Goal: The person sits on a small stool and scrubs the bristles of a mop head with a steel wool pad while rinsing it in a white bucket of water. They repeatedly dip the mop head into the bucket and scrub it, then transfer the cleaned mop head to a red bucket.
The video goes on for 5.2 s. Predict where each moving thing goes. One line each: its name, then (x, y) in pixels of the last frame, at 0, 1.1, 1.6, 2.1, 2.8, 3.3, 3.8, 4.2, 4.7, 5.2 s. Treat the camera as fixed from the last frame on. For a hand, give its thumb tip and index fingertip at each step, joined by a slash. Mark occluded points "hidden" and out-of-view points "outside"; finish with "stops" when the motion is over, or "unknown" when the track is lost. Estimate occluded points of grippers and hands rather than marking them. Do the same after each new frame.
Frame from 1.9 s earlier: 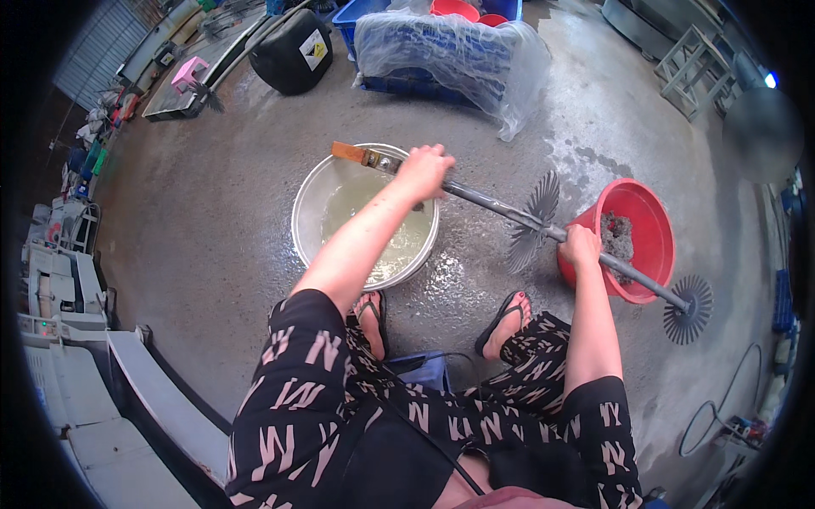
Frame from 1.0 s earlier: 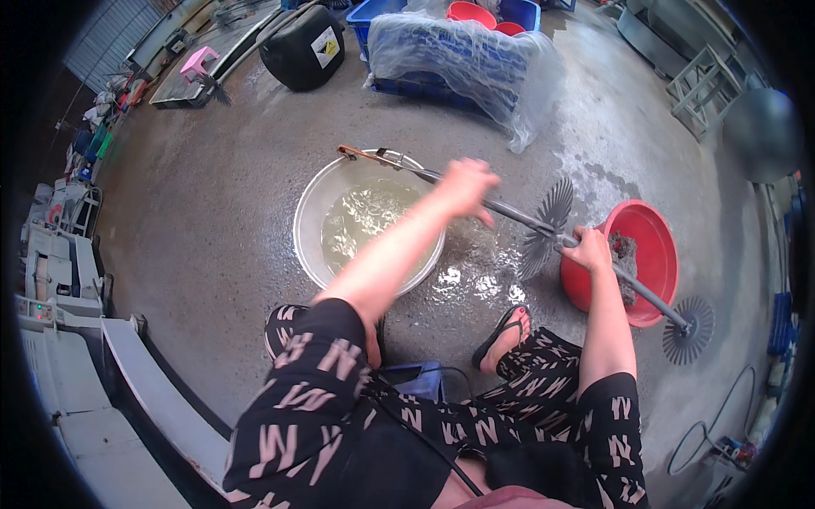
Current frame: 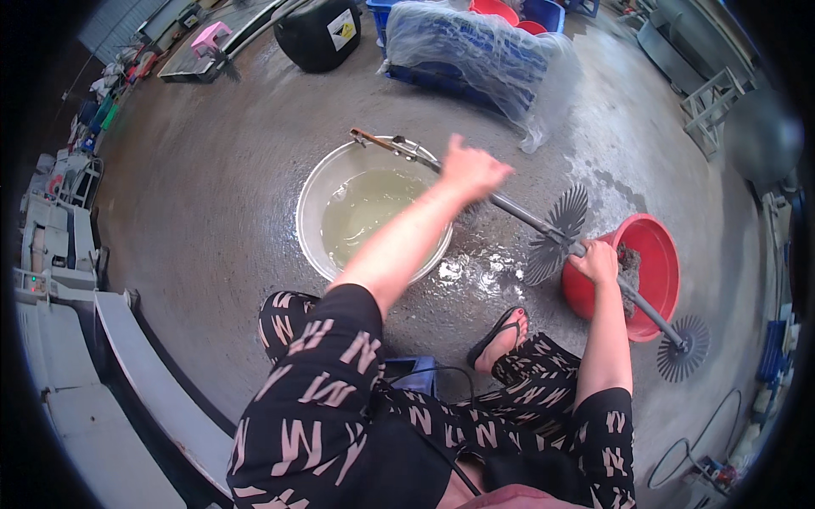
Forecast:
steel wool pad: (476, 188) (427, 168) (382, 254) (398, 171) (404, 180) (388, 176) (365, 223) (370, 223) (377, 222) (383, 219)
red plastic bucket: (627, 276) (627, 276) (627, 276) (627, 276) (627, 276) (627, 276) (627, 276) (627, 276) (625, 291) (624, 309)
left hand: (504, 165)/(486, 171) (436, 155)/(430, 149) (393, 251)/(392, 225) (398, 155)/(388, 142) (399, 158)/(389, 143) (389, 162)/(386, 133) (369, 206)/(366, 180) (375, 213)/(365, 183) (387, 211)/(379, 181) (387, 226)/(387, 193)
right hand: (572, 258)/(581, 252) (568, 256)/(579, 251) (568, 257)/(578, 252) (569, 256)/(579, 252) (566, 258)/(576, 255) (560, 258)/(575, 256) (557, 248)/(569, 244) (666, 261)/(673, 273) (638, 344)/(634, 345) (568, 259)/(570, 240)

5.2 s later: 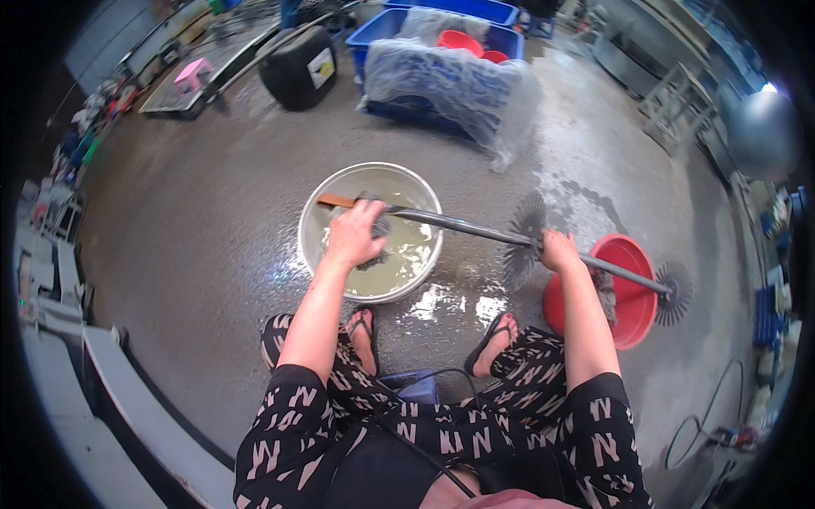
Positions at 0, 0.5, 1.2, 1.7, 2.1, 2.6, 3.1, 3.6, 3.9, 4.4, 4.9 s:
steel wool pad: (376, 235) (370, 226) (362, 213) (392, 228) (361, 214) (391, 223) (386, 220) (401, 222) (388, 222) (381, 215) (395, 225)
left hand: (379, 241)/(378, 212) (385, 281)/(385, 260) (375, 205)/(362, 198) (381, 211)/(372, 201) (363, 205)/(354, 195) (373, 201)/(363, 193) (373, 208)/(364, 196) (381, 203)/(372, 195) (373, 200)/(364, 191) (363, 199)/(353, 190) (380, 203)/(371, 194)

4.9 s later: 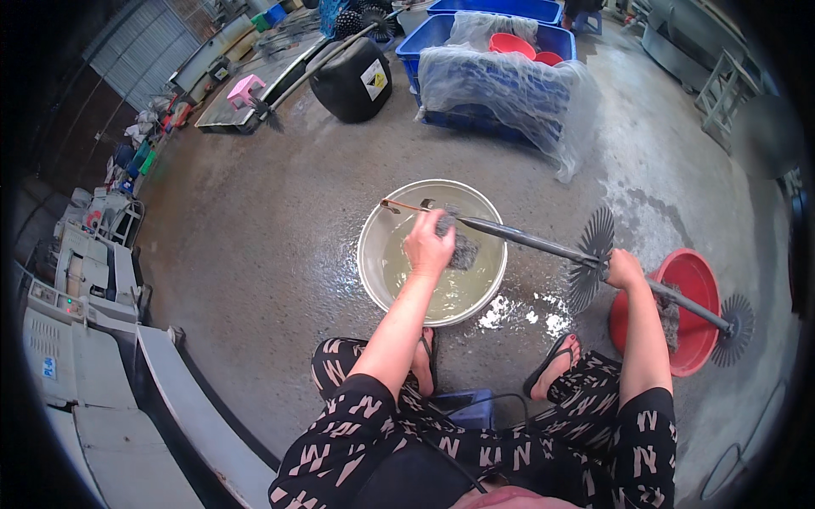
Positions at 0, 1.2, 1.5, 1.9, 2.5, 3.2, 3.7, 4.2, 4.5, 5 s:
steel wool pad: (458, 244) (431, 298) (427, 223) (398, 217) (446, 277) (475, 243) (516, 229) (403, 254) (421, 280) (449, 252)
left hand: (443, 222)/(433, 212) (435, 296)/(436, 284) (425, 210)/(412, 204) (394, 202)/(379, 192) (443, 255)/(433, 241) (471, 223)/(461, 212) (510, 236)/(508, 219) (400, 240)/(388, 230) (424, 275)/(418, 256) (450, 235)/(439, 223)
right hand: (609, 272)/(609, 266) (603, 270)/(604, 262) (603, 270)/(605, 262) (606, 270)/(609, 259) (609, 271)/(612, 260) (605, 270)/(608, 258) (599, 269)/(604, 249) (606, 270)/(609, 256) (610, 274)/(610, 263) (604, 279)/(606, 267)

